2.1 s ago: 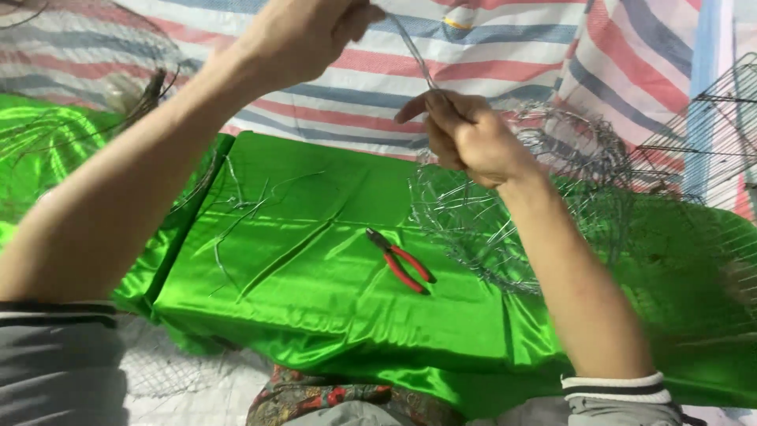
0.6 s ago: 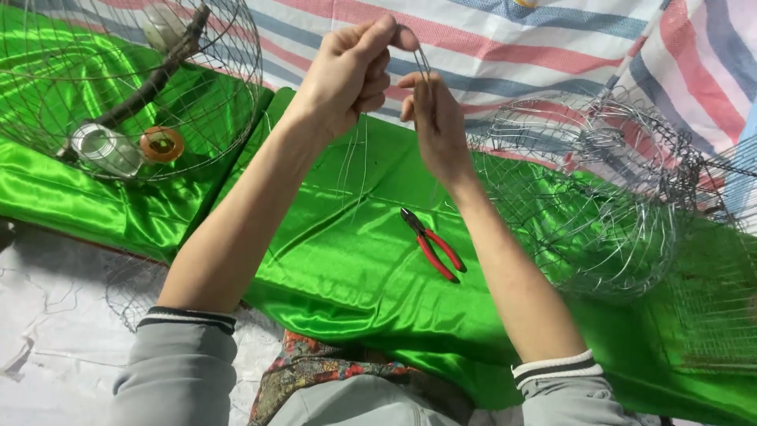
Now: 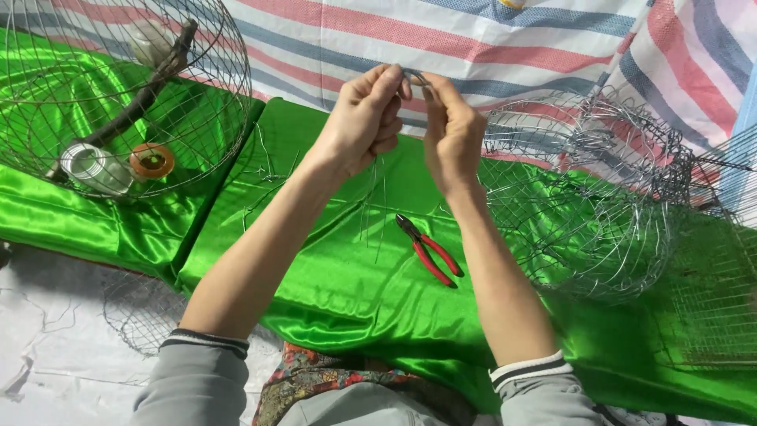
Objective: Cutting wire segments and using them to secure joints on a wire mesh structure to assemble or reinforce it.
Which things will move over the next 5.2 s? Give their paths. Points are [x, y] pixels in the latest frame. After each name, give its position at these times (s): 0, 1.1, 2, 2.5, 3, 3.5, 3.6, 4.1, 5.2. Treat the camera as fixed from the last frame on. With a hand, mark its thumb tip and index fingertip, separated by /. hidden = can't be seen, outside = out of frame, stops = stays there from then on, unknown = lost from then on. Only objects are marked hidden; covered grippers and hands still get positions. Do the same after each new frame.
bundle of thin silver wires: [408, 78] [428, 104] [442, 120] [437, 140] [432, 140] [424, 140] [424, 141] [423, 146] [431, 180]
left hand: [396, 69]/[402, 97] [422, 99]/[415, 133] [433, 123]/[417, 162] [430, 185]/[437, 188] [423, 188]/[431, 196] [423, 215]/[418, 179] [418, 211]/[418, 183] [440, 204]/[434, 188] [442, 226]/[431, 216]
right hand: [427, 89]/[415, 76] [437, 78]/[456, 125] [446, 98]/[465, 119] [447, 102]/[469, 116] [445, 99]/[465, 110] [440, 100]/[454, 110] [440, 103]/[452, 112] [445, 84]/[441, 101] [461, 93]/[410, 121]

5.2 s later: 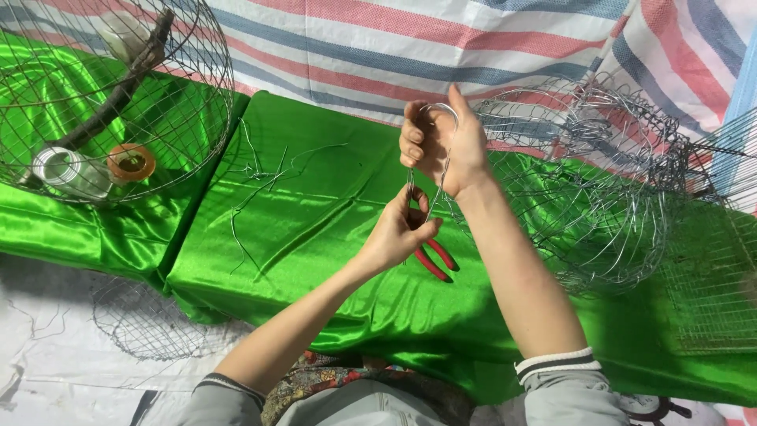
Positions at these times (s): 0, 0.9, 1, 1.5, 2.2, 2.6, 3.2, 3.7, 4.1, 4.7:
bundle of thin silver wires: [426, 175] [429, 186] [429, 184] [447, 170] [436, 173] [438, 176] [430, 180] [439, 188] [493, 182] [623, 87]
left hand: [437, 222]/[426, 211] [439, 210]/[433, 217] [440, 209]/[434, 216] [455, 211]/[446, 219] [446, 204]/[431, 214] [451, 203]/[438, 238] [431, 208]/[421, 223] [437, 214]/[429, 225] [483, 212]/[468, 222] [597, 102]/[550, 112]
right hand: [455, 83]/[403, 114] [453, 100]/[433, 127] [453, 96]/[432, 124] [464, 58]/[440, 93] [447, 70]/[437, 101] [442, 60]/[434, 93] [445, 73]/[438, 104] [455, 83]/[453, 113] [532, 71]/[528, 105] [737, 66]/[686, 61]

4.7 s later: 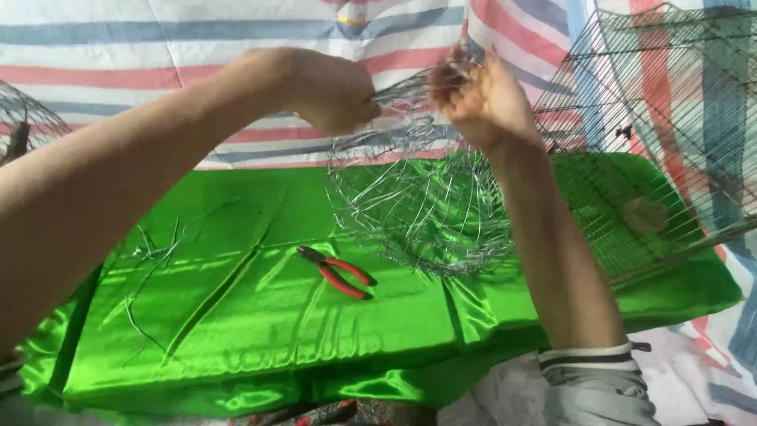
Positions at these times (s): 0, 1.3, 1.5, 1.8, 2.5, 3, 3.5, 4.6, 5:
bundle of thin silver wires: [405, 89] [261, 194] [288, 184] [250, 148] [253, 181] [272, 180] [239, 188] [244, 193] [235, 197]
left hand: [382, 107]/[341, 127] [211, 213]/[204, 194] [210, 213]/[220, 148] [268, 202]/[265, 188] [256, 221]/[266, 220] [253, 230]/[261, 228] [229, 224]/[244, 223] [238, 218]/[252, 226] [236, 223]/[243, 247]
right hand: [489, 49]/[451, 55] [312, 187]/[310, 198] [313, 182]/[307, 195] [287, 196]/[281, 207] [270, 236]/[279, 221] [264, 222]/[268, 220] [256, 218]/[247, 215] [284, 203]/[268, 215] [275, 213]/[261, 236]

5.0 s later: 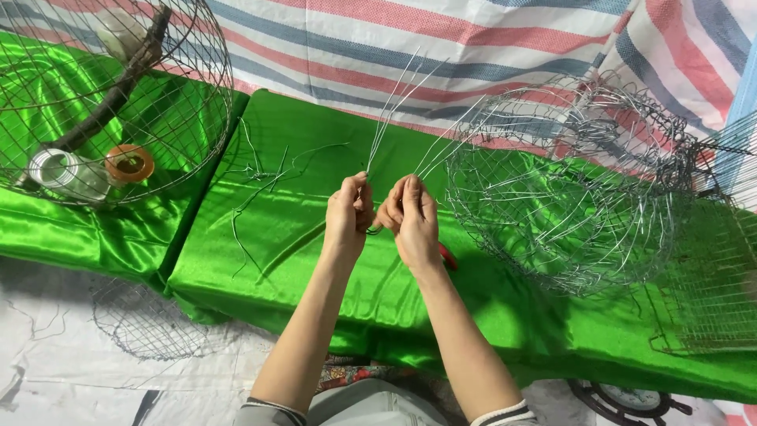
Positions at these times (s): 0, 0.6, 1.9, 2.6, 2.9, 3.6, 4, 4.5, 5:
bundle of thin silver wires: [378, 148] [368, 153] [392, 151] [398, 164] [401, 177] [389, 180] [399, 173] [396, 173] [389, 161]
left hand: [366, 174]/[368, 200] [360, 172]/[366, 198] [385, 160]/[381, 196] [393, 198]/[408, 178] [415, 245]/[421, 224] [401, 230]/[407, 229] [399, 224]/[408, 226] [404, 212]/[411, 205] [378, 173]/[406, 195]
right hand: [416, 177]/[395, 196] [413, 184]/[387, 200] [479, 185]/[452, 223] [488, 167]/[468, 202] [489, 158]/[484, 191] [467, 159]/[464, 171] [492, 166]/[471, 194] [479, 186]/[451, 218] [490, 180]/[465, 217]

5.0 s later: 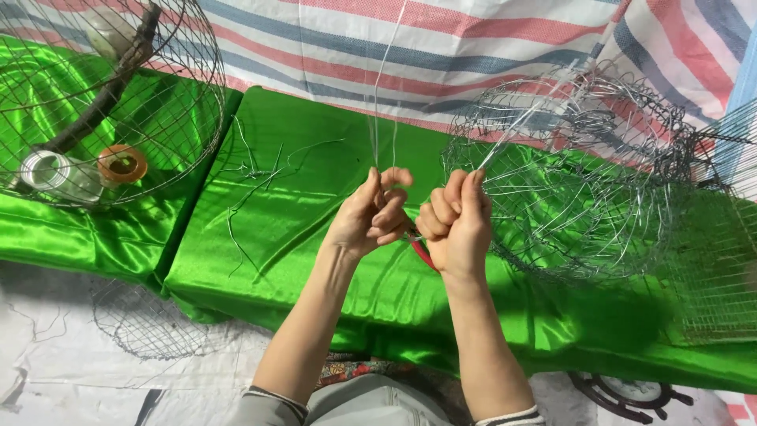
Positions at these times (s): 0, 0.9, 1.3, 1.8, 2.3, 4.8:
bundle of thin silver wires: [381, 154] [419, 138] [622, 73] [644, 23] [680, 26] [721, 34]
left hand: [371, 166]/[399, 188] [421, 158]/[430, 195] [632, 92]/[586, 125] outside/[634, 18] outside/[674, 18] outside
right hand: [484, 172]/[459, 209] [536, 178]/[499, 212] [590, 133]/[574, 163] [599, 85]/[574, 80] [597, 73]/[594, 60] [669, 103]/[652, 107]

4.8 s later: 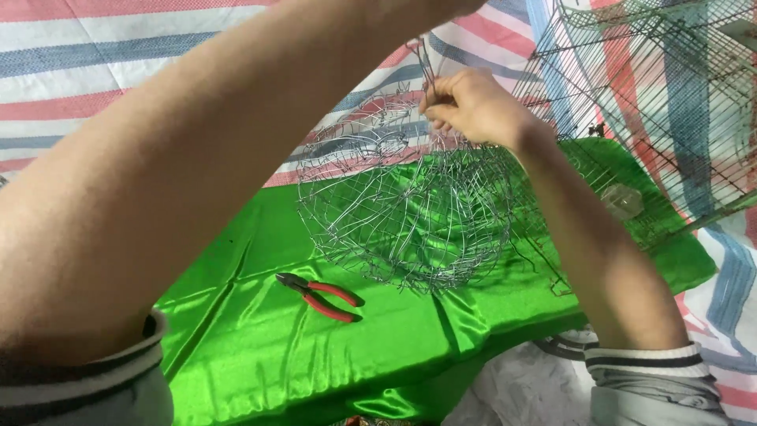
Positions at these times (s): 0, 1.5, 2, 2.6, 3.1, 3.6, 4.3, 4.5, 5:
bundle of thin silver wires: [423, 57] [421, 91] [446, 28] [432, 36] [378, 61] [365, 74] [376, 45] [362, 43] [316, 74]
right hand: [431, 115]/[423, 122] [444, 127]/[426, 118] [438, 134]/[425, 126] [445, 138]/[435, 135] [445, 126]/[447, 143] [452, 125]/[437, 122] [442, 119]/[449, 132] [444, 122]/[442, 128] [439, 121]/[441, 125]

